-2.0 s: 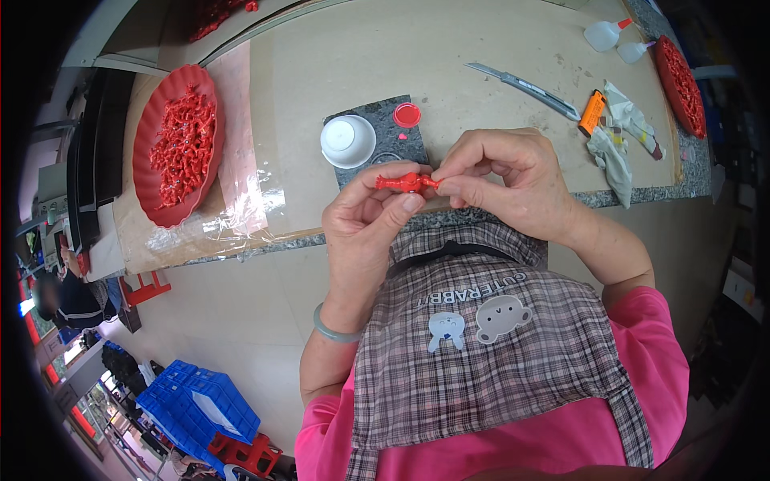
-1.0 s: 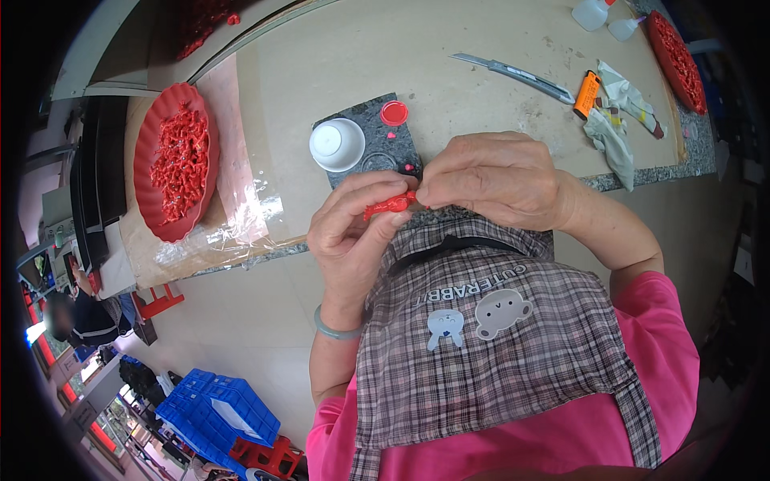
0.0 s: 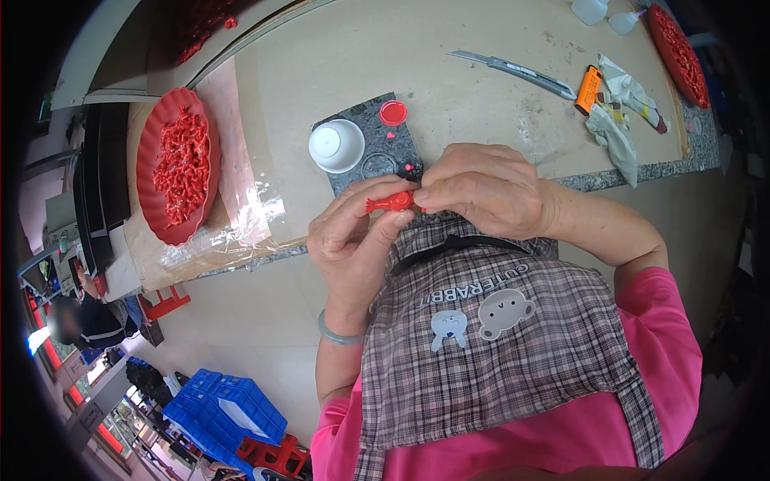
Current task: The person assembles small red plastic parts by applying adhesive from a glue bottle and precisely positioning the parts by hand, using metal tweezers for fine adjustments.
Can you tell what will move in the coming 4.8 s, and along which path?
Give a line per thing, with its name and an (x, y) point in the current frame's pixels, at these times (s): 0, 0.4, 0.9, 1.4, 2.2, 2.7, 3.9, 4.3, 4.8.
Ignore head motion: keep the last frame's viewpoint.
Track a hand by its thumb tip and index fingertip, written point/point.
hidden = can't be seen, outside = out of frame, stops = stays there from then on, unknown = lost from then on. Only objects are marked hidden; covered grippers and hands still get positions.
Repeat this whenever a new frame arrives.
red plastic figurine with limbs: (396, 202) (395, 196) (399, 206) (398, 211) (403, 207) (407, 210) (400, 206) (403, 220) (403, 221)
left hand: (409, 208)/(401, 183) (406, 209)/(397, 181) (413, 218)/(404, 186) (412, 219)/(402, 192) (419, 216)/(410, 188) (413, 215)/(410, 188) (408, 215)/(402, 186) (415, 228)/(406, 198) (421, 224)/(408, 198)
right hand: (436, 209)/(420, 195) (440, 208)/(428, 199) (447, 221)/(435, 215) (435, 215)/(424, 201) (440, 209)/(431, 196) (442, 211)/(438, 199) (434, 207)/(431, 196) (446, 223)/(436, 209) (432, 228)/(432, 218)

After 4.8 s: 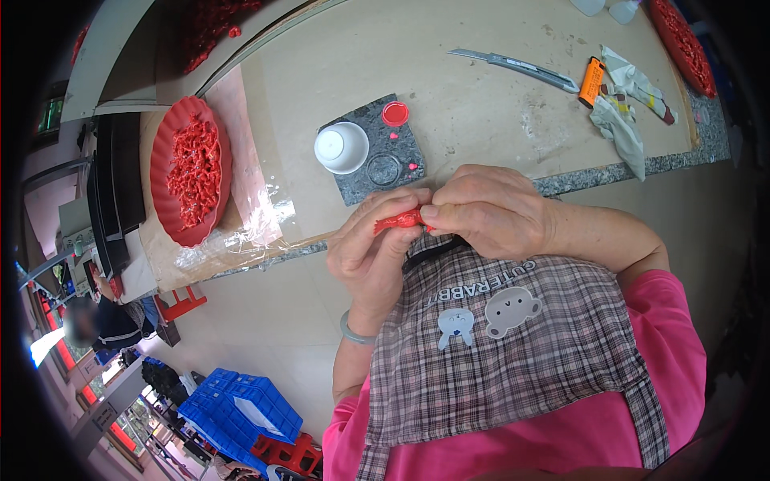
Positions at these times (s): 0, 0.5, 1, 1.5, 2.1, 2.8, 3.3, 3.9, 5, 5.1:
red plastic figurine with limbs: (405, 219) (406, 216) (406, 217) (407, 215) (410, 209) stops
left hand: (424, 222)/(410, 197) (420, 217)/(408, 195) (421, 219)/(409, 198) (421, 218)/(411, 194) (423, 213)/(412, 188) stops
right hand: (435, 225)/(433, 215) (429, 222)/(430, 207) (433, 224)/(431, 210) (433, 224)/(431, 209) (438, 216)/(434, 200) (433, 207)/(429, 197) stops

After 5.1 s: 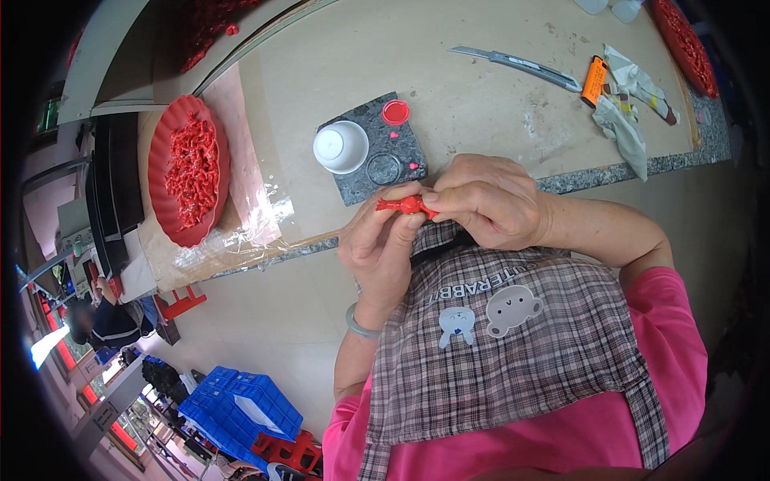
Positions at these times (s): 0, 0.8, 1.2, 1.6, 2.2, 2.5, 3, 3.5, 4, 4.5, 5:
red plastic figurine with limbs: (409, 204) (408, 204) (409, 208) (428, 219) (419, 217) (399, 202) (375, 204) (362, 210) (247, 183) hidden hidden
left hand: (421, 210)/(411, 192) (410, 211)/(412, 183) (411, 215)/(408, 188) (423, 224)/(418, 199) (412, 222)/(395, 201) (394, 213)/(398, 184) (375, 222)/(388, 191) (361, 227)/(377, 197) (244, 193)/(240, 166) (186, 123)/(174, 104) (243, 24)/(235, 21)
right hand: (435, 208)/(431, 199) (439, 212)/(434, 196) (443, 205)/(435, 188) (443, 200)/(428, 183) (444, 210)/(434, 193) (435, 239)/(422, 203) (430, 221)/(427, 196) (425, 225)/(419, 202) (446, 190)/(441, 174) (468, 133)/(461, 119) outside

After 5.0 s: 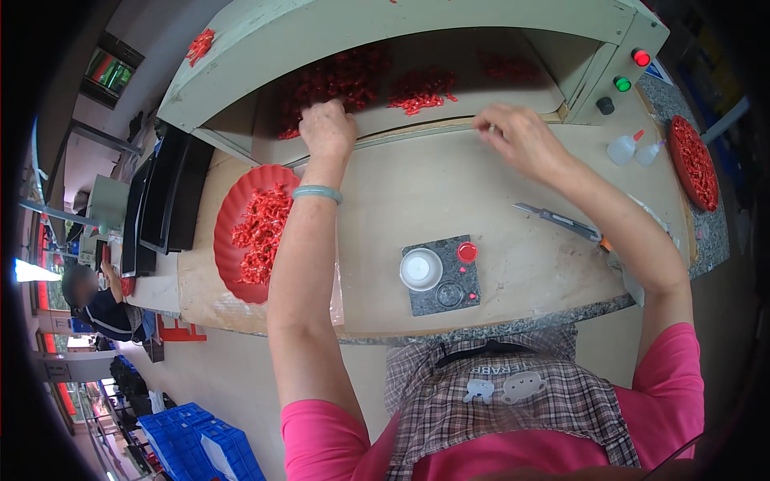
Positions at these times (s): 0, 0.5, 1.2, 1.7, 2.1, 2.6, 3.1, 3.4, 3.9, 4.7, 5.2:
red plastic figurine torso: (339, 120) (338, 117) (456, 214) (472, 284) (470, 297) (464, 296) (473, 302) (471, 300) (478, 307) (470, 300) (469, 309)
small red plastic limb piece: hidden hidden (493, 201) (510, 285) (511, 301) (505, 301) (504, 296) (506, 291) (514, 292) (499, 270) (489, 249)
left hand: (345, 118)/(338, 111) (338, 121)/(333, 112) (483, 218)/(489, 204) (499, 288)/(500, 278) (497, 299)/(501, 296) (491, 293)/(502, 294) (484, 312)/(490, 283) (475, 311)/(487, 292) (483, 320)/(495, 297) (473, 313)/(482, 283) (472, 321)/(478, 292)
right hand: (487, 135)/(484, 126) (457, 99)/(463, 91) (503, 208)/(494, 198) (516, 294)/(520, 288) (516, 306)/(516, 294) (515, 303)/(515, 295) (514, 299)/(511, 291) (519, 291)/(513, 286) (525, 292)/(519, 284) (509, 265)/(503, 263) (493, 243)/(492, 246)

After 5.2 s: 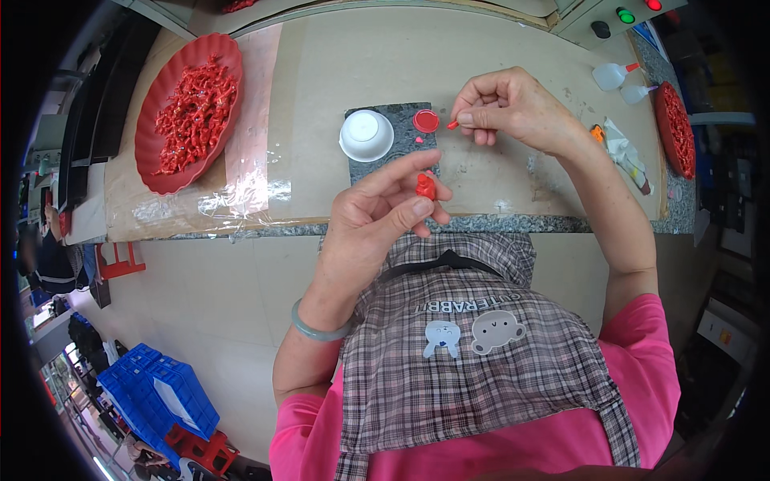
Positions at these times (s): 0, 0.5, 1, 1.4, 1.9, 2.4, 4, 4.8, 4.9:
red plastic figurine torso: (426, 186) (426, 201) (422, 202) (424, 205) (411, 189) (413, 180) (407, 174) (427, 176) (428, 177)
small red plastic limb piece: (454, 124) (441, 118) (439, 119) (438, 118) (438, 117) (458, 140) (452, 113) (446, 178) (446, 178)
left hand: (431, 200)/(439, 166) (418, 206)/(434, 187) (415, 208)/(429, 188) (419, 216)/(433, 194) (410, 202)/(419, 175) (409, 187)/(416, 161) (405, 182)/(415, 159) (424, 186)/(428, 164) (425, 187)/(428, 164)
right hand: (459, 116)/(457, 121) (445, 108)/(449, 114) (445, 110)/(454, 112) (445, 108)/(454, 111) (443, 108)/(445, 112) (469, 124)/(458, 126) (457, 104)/(455, 110) (463, 174)/(457, 170) (462, 176)/(455, 171)

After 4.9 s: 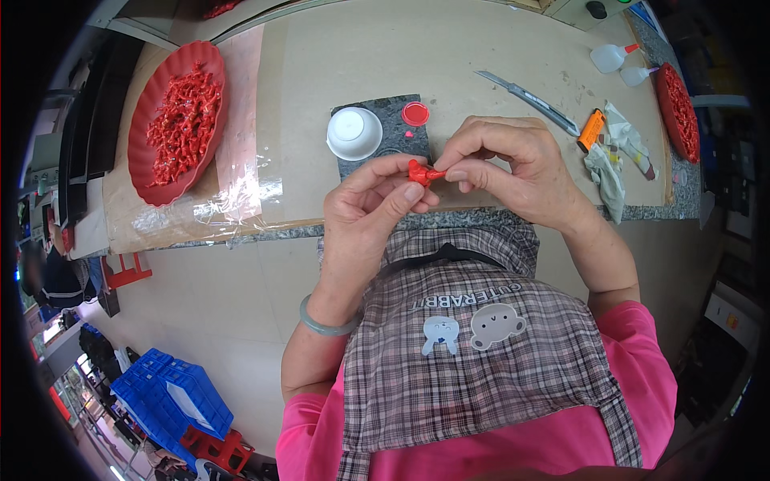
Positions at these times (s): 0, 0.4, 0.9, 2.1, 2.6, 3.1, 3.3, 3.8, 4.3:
red plastic figurine torso: (419, 173) (421, 182) (430, 194) (421, 195) stops
small red plastic limb piece: (437, 174) (434, 184) (443, 197) (435, 195) stops
left hand: (416, 185)/(419, 160) (421, 190)/(421, 164) (428, 200)/(428, 175) (420, 193)/(419, 173) (412, 190)/(416, 172) (411, 189)/(416, 171) (411, 190)/(415, 171) (415, 196)/(415, 178) (417, 197)/(417, 176)
right hand: (453, 171)/(446, 166) (455, 189)/(449, 175) (461, 207)/(457, 197) (440, 198)/(449, 189) (441, 194)/(441, 187) (438, 197)/(436, 190) (439, 194)/(437, 185) (439, 198)/(443, 186) (439, 199)/(444, 190)

